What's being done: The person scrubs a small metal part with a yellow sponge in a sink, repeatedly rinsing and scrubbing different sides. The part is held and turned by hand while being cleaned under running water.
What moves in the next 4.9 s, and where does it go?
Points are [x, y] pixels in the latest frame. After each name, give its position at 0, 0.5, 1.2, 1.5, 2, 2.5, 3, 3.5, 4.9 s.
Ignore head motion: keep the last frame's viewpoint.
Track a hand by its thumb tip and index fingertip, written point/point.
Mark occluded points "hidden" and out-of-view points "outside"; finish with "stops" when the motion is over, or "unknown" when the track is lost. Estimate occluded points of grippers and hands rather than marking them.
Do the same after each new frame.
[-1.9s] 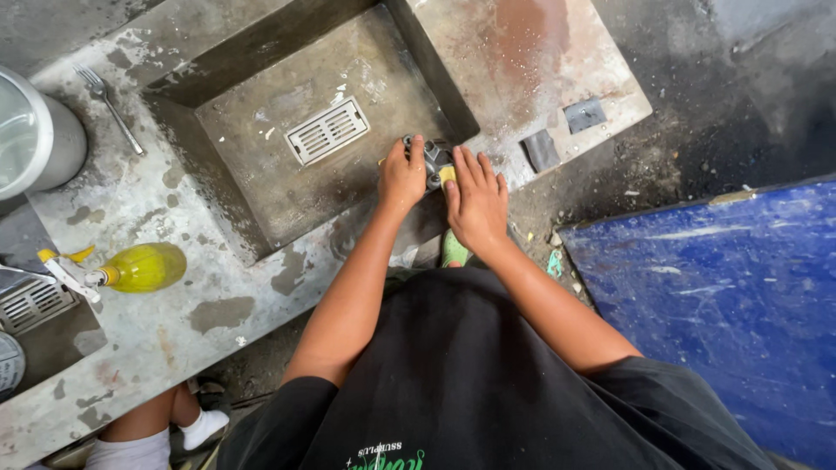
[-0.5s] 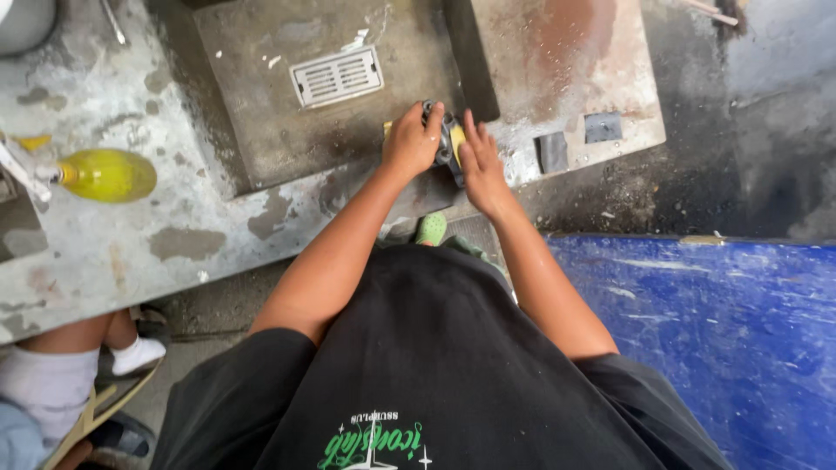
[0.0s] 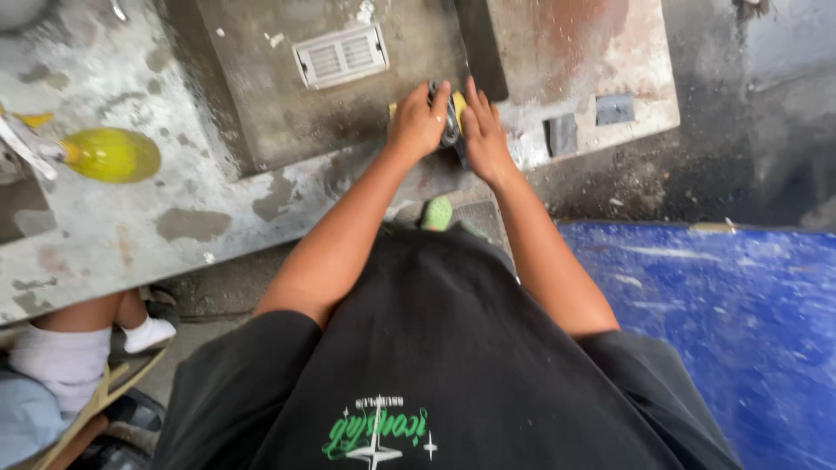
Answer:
dark gray metal housing: [448, 120] [450, 123] [450, 127] [452, 126] [452, 123] [451, 124] [447, 114] [431, 113] [459, 123]
yellow-backed abrasive pad: [458, 106] [460, 111] [459, 109] [459, 107] [464, 126] [460, 111] [458, 107] [448, 97] hidden
left hand: [448, 81]/[438, 94] [450, 83]/[442, 97] [447, 83]/[438, 93] [446, 83]/[439, 92] [446, 83]/[437, 94] [446, 84]/[438, 95] [449, 81]/[432, 90] [640, 187]/[674, 116] [461, 98]/[472, 70]
right hand: [467, 115]/[470, 85] [465, 117]/[471, 87] [466, 116]/[472, 85] [468, 117]/[474, 86] [465, 123]/[475, 90] [466, 119]/[475, 89] [465, 118]/[471, 90] [456, 107]/[463, 81] [441, 146]/[446, 114]

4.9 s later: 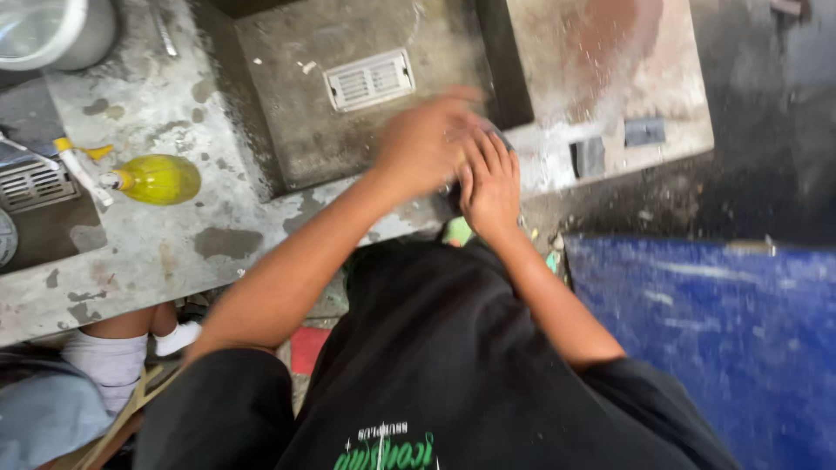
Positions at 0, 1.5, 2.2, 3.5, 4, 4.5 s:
dark gray metal housing: [481, 151] [480, 160] [476, 179] [466, 185] [480, 180] [471, 183]
yellow-backed abrasive pad: hidden [513, 169] [503, 143] [488, 153] [510, 164] [484, 168]
left hand: [483, 137]/[494, 110] [461, 194]/[446, 151] [455, 210]/[449, 164] [477, 230]/[449, 137] stops
right hand: [462, 174]/[468, 143] [515, 170]/[533, 133] [500, 149]/[514, 124] [484, 190]/[491, 160] [490, 195]/[503, 157] [478, 196]/[492, 162]

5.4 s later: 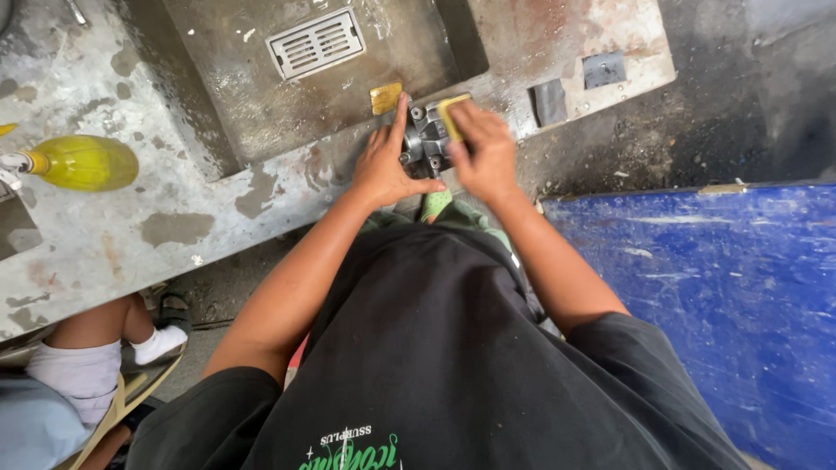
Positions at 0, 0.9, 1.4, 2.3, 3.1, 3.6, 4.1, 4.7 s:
yellow-backed abrasive pad: [452, 115] [466, 137] [470, 102] [477, 123] [461, 114] [468, 122] [462, 98] [468, 119]
right hand: [442, 150]/[448, 113] [433, 188]/[462, 129] [444, 168]/[474, 110] [455, 171]/[480, 111] [422, 175]/[461, 116] [435, 171]/[473, 112] [437, 168]/[471, 105] [437, 191]/[472, 123]

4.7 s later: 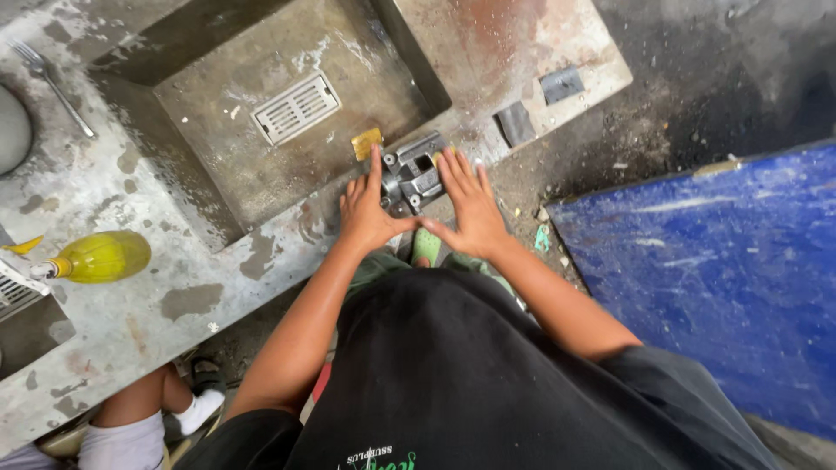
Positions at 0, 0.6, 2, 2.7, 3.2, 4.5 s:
yellow-backed abrasive pad: [439, 161] [442, 182] [383, 153] [436, 164] [423, 183] [422, 216]
left hand: [424, 225]/[370, 145] [424, 230]/[369, 149] [410, 221]/[368, 148] [427, 233]/[364, 156] [426, 234]/[364, 154] [411, 229]/[411, 207]
right hand: [423, 230]/[444, 163] [417, 243]/[435, 174] [371, 210]/[395, 139] [438, 217]/[439, 163] [424, 244]/[422, 187] [425, 162]/[416, 134]

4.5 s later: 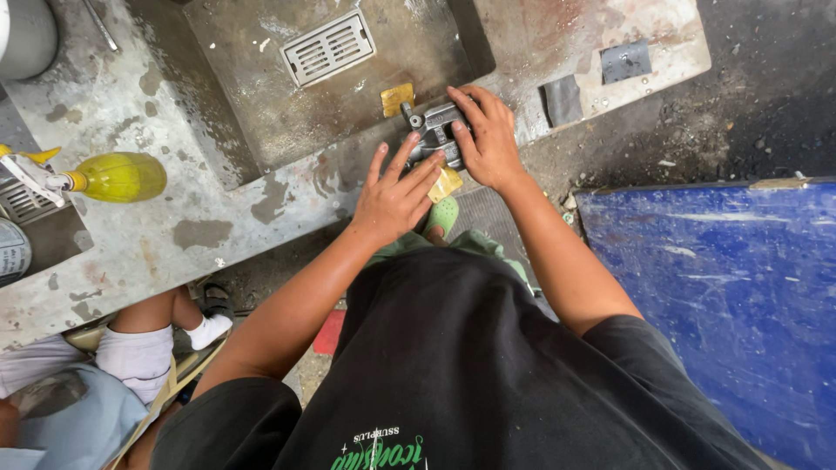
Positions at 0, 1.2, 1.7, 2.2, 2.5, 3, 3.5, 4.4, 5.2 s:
dark gray metal housing: [438, 136] [432, 142] [427, 142] [428, 147] [428, 143] [428, 143] [422, 144] stops
yellow-backed abrasive pad: [444, 184] [399, 100] [390, 113] [412, 107] [412, 109] [399, 117] [389, 123] [397, 110] [393, 116]
left hand: [431, 196]/[435, 173] [403, 105]/[405, 112] [389, 107]/[395, 110] [406, 119]/[405, 109] [409, 127]/[411, 110] [408, 124]/[409, 112] [389, 119]/[403, 129] [392, 111]/[401, 125] [389, 111]/[401, 117]
right hand: [457, 126]/[453, 92] [454, 129]/[452, 94] [453, 129]/[446, 97] [432, 118]/[441, 101] [439, 115]/[442, 102] [440, 113]/[443, 100] [441, 113]/[444, 101] [409, 139]/[448, 99] [411, 145]/[447, 105]

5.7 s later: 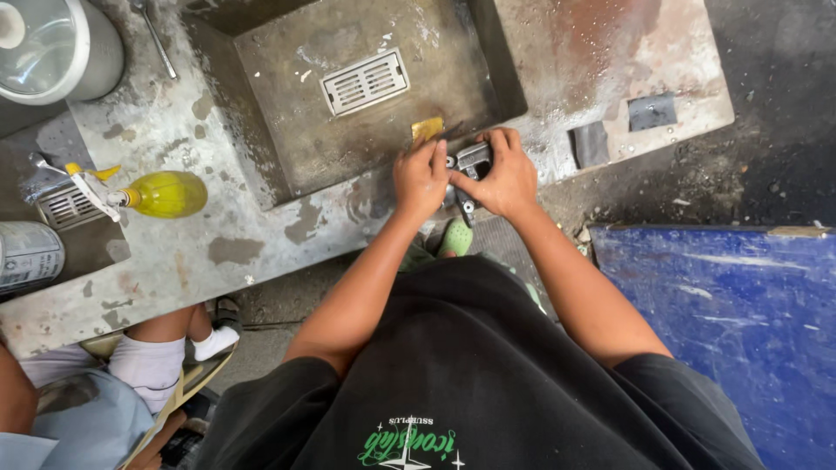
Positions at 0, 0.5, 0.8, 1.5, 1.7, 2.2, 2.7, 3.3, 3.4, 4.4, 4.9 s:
yellow-backed abrasive pad: hidden hidden hidden hidden hidden hidden [449, 147] [440, 147] [440, 148] [443, 125] [426, 148]
left hand: [442, 151]/[440, 159] [448, 154]/[450, 147] [448, 154]/[447, 156] [454, 144]/[450, 148] [441, 152]/[439, 157] [442, 160]/[443, 147] [443, 159]/[443, 148] [442, 169]/[442, 156] [440, 170]/[442, 155] [434, 127]/[440, 142] [425, 134]/[430, 156]

